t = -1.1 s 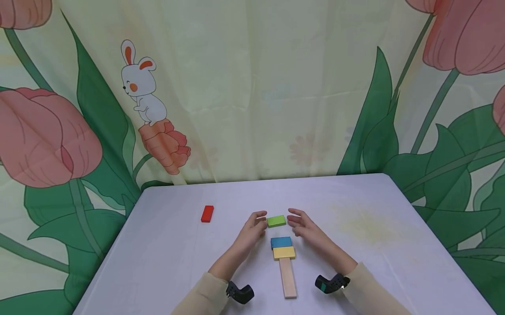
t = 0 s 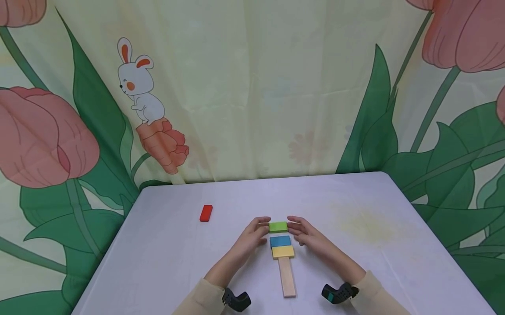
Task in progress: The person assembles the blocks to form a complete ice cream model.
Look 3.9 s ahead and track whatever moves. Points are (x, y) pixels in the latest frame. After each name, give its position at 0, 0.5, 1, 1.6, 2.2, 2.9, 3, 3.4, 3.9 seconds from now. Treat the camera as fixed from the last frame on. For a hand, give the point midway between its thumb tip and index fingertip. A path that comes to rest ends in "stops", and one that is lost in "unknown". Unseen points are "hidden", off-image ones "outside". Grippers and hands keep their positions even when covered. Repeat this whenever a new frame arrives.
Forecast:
left hand: (272, 223) (274, 229) (274, 232) (274, 233) (260, 229) (224, 220) (221, 218) (207, 215) (205, 216)
right hand: (294, 227) (294, 231) (295, 234) (295, 235) (280, 260) unknown

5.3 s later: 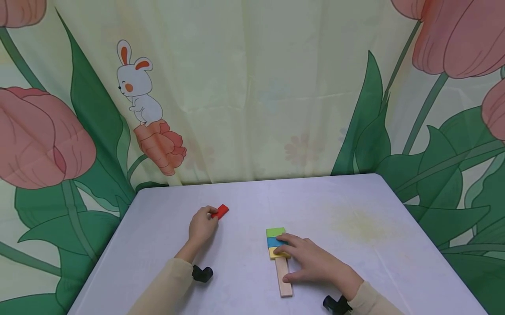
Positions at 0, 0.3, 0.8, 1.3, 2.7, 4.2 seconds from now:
red block: (221, 212) (227, 213) (237, 214) (250, 215) (274, 221) (275, 222)
left hand: (218, 216) (224, 216) (235, 217) (248, 218) (271, 223) (268, 220)
right hand: (280, 268) (281, 268) (280, 269) (280, 269) (280, 268) (290, 222)

